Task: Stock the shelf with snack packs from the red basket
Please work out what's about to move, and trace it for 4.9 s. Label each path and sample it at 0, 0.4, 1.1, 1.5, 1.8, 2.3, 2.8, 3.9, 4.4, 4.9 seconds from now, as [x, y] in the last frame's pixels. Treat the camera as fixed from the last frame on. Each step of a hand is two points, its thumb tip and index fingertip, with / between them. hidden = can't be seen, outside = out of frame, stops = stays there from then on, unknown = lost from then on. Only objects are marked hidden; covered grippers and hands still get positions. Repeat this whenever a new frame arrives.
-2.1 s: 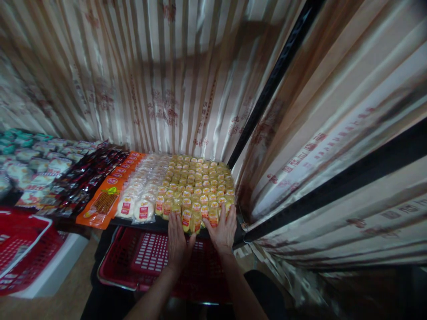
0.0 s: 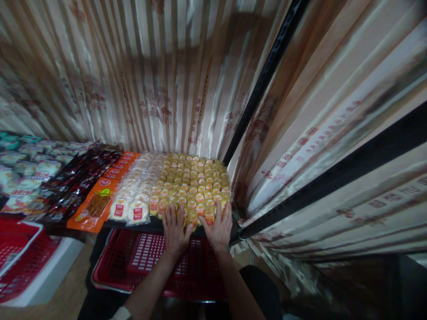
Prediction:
left hand: [188, 222]/[182, 207] [182, 230]/[180, 217] [182, 224]/[183, 211] [181, 224]/[184, 211] [188, 224]/[181, 210] [187, 220]/[184, 206] [190, 221]/[185, 206] [192, 215]/[188, 200] stops

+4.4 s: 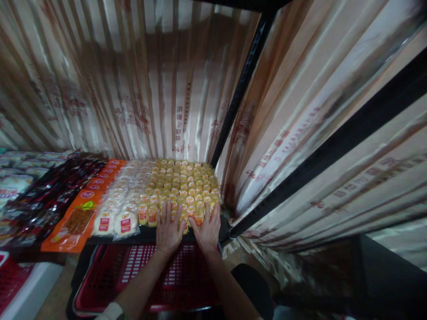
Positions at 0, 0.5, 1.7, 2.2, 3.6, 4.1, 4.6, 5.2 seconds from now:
left hand: [182, 221]/[181, 206] [183, 221]/[178, 206] [182, 222]/[180, 207] [182, 222]/[179, 207] [187, 228]/[187, 212] [184, 222]/[185, 206] stops
right hand: [191, 218]/[208, 204] [194, 218]/[212, 203] [199, 225]/[210, 213] [203, 215]/[219, 204] [202, 213]/[214, 202] stops

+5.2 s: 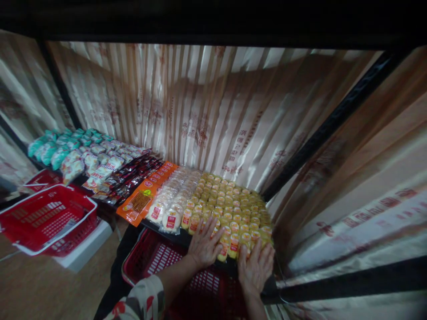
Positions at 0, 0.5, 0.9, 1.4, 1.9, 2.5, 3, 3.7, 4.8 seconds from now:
left hand: [223, 248]/[225, 229] [219, 251]/[225, 233] [209, 255]/[212, 235] [192, 262]/[196, 242] [168, 226]/[173, 212] [154, 235]/[164, 224] [127, 287]/[142, 272] [63, 234]/[73, 235] unknown
right hand: [244, 249]/[262, 239] [245, 256]/[263, 246] [227, 255]/[243, 242] [196, 262]/[209, 246] [175, 225]/[185, 213] [162, 237]/[169, 223] [138, 284]/[150, 265] [66, 245]/[76, 228] [54, 205]/[63, 206]

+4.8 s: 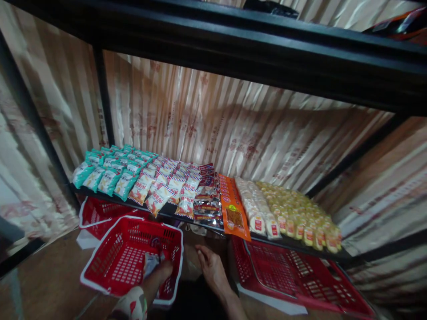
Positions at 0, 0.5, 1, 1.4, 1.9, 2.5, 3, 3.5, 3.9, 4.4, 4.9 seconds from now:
dark red snack pack: [161, 251] [161, 249] [165, 251] [165, 244] [170, 239] [193, 222] [209, 199] [208, 189] stops
right hand: [198, 250]/[193, 248] [174, 252]/[169, 252] [157, 254]/[157, 258] [162, 247]/[165, 253] [172, 235]/[172, 246] [198, 219]/[196, 215] [215, 199]/[214, 194] [214, 191]/[213, 188] stops

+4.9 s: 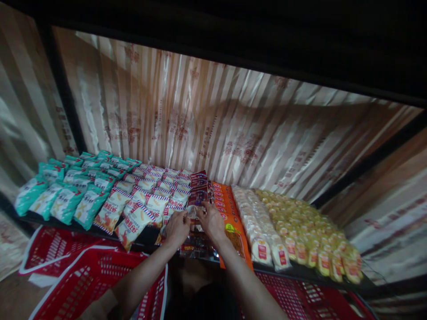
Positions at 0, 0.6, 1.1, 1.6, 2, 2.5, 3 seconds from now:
left hand: [187, 217]/[187, 212] [187, 215]/[187, 214] [186, 215]/[186, 212] [188, 215]/[186, 210] [187, 217]/[187, 212] [186, 234]/[190, 224] [182, 241]/[187, 230]
right hand: [202, 209]/[202, 203] [201, 205]/[199, 201] [199, 205]/[198, 201] [200, 207]/[198, 202] [202, 206]/[199, 201] [193, 225]/[187, 220] [205, 237]/[201, 229]

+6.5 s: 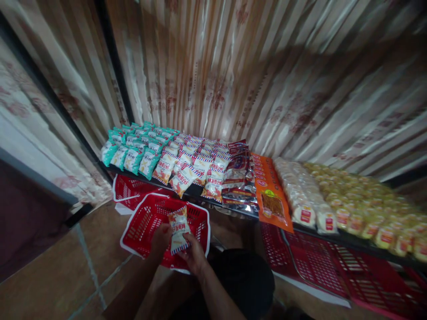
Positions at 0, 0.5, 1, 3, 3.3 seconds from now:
white snack bag with striped edges: [179, 231] [185, 242] [181, 228] hidden [200, 175]
left hand: [169, 228]/[171, 228] [179, 237]/[182, 220] [176, 228]/[176, 226] [183, 179]/[175, 168] [182, 178]/[173, 168]
right hand: [185, 236]/[182, 233] [187, 242]/[182, 236] [189, 226]/[188, 219] unknown

